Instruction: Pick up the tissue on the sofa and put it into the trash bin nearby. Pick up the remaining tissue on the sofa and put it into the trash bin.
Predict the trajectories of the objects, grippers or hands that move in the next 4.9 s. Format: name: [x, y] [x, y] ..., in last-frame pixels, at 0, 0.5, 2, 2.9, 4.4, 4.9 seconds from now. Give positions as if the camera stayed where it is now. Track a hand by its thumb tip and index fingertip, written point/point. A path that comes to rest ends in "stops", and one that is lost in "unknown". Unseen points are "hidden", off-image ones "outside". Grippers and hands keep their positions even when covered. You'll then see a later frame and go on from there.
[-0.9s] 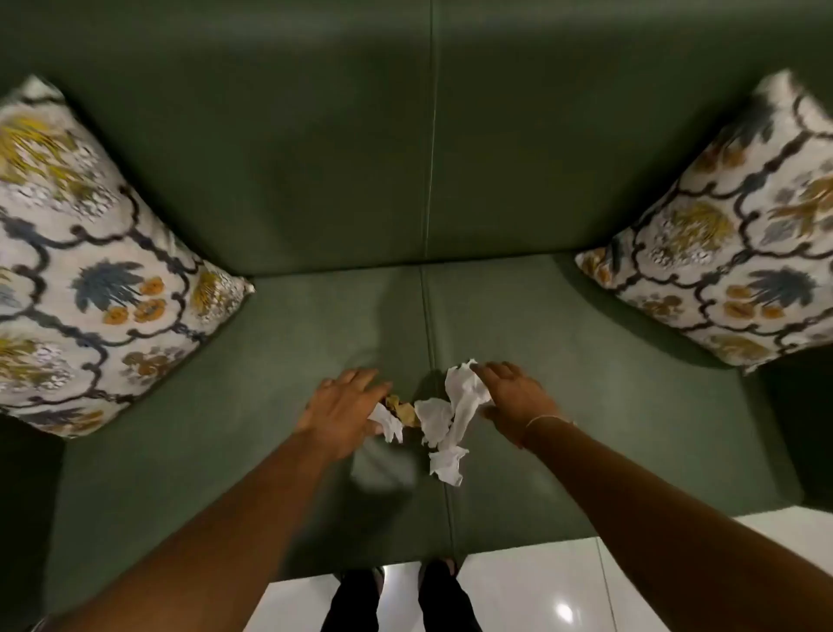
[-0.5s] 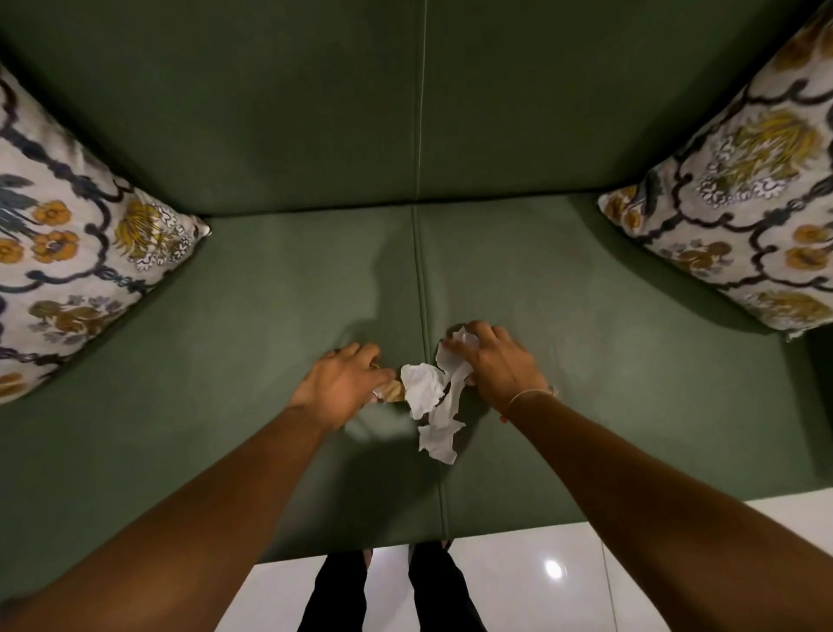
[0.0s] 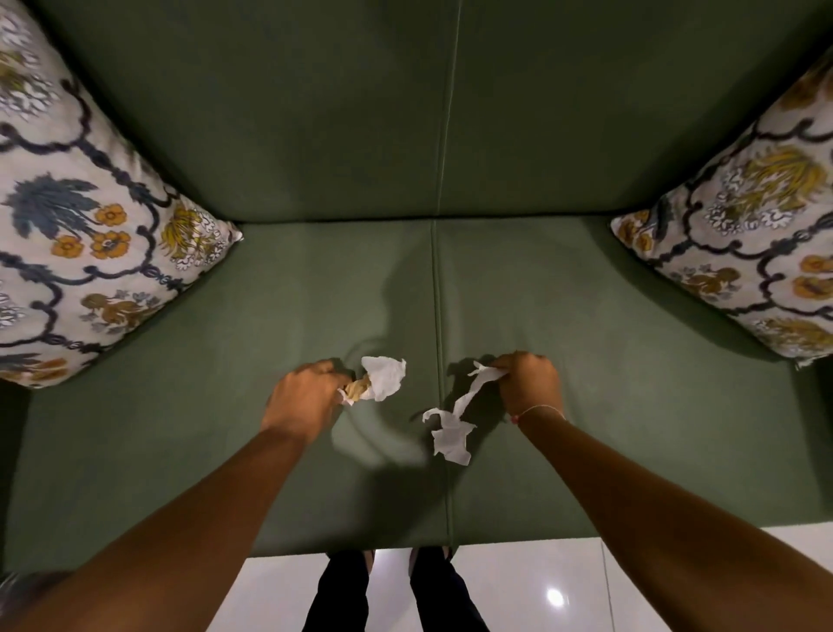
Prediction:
crumpled white and brown tissues: [372, 382] [240, 410] [82, 604] hidden [117, 565] [117, 565]
long white tissue: [479, 382] [328, 382] [54, 611] hidden hidden hidden
small white tissue: [452, 439] [452, 439] [452, 439] [452, 439] [32, 620] outside
left hand: [337, 398]/[352, 389] [189, 442]/[201, 438] outside [258, 470]/[258, 440] outside outside
right hand: [507, 377]/[490, 366] [341, 382]/[328, 370] [51, 625]/[68, 597] [368, 455]/[366, 431] [47, 620]/[38, 624] outside/[60, 613]

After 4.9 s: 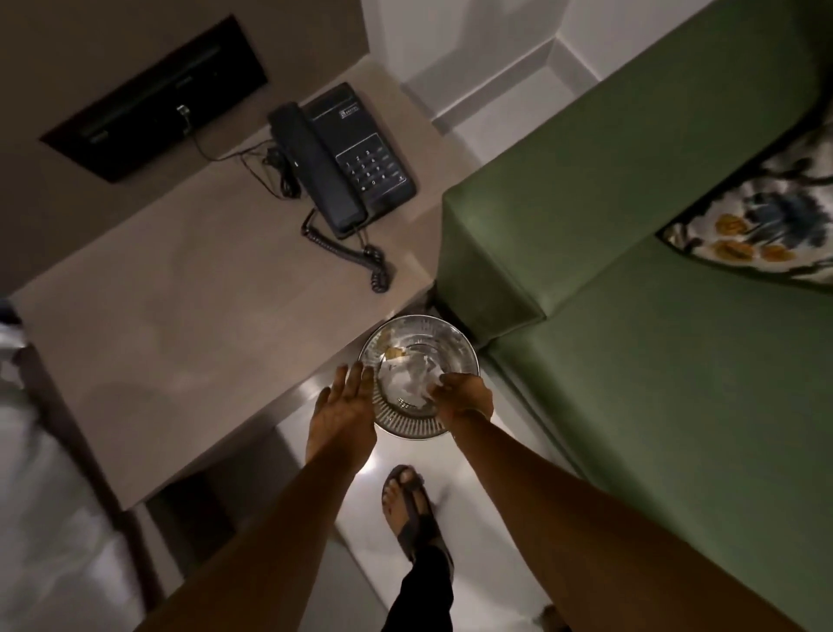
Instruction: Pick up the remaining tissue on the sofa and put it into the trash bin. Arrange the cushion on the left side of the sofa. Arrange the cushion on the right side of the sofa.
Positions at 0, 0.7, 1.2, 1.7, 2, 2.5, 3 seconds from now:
floral patterned cushion: [768, 215] [768, 215] [714, 172] outside outside [747, 222] [747, 222]
left hand: [366, 406]/[365, 362] [731, 356]/[688, 289] outside/[825, 152] outside outside outside outside
right hand: [425, 383]/[436, 380] outside outside outside outside outside outside

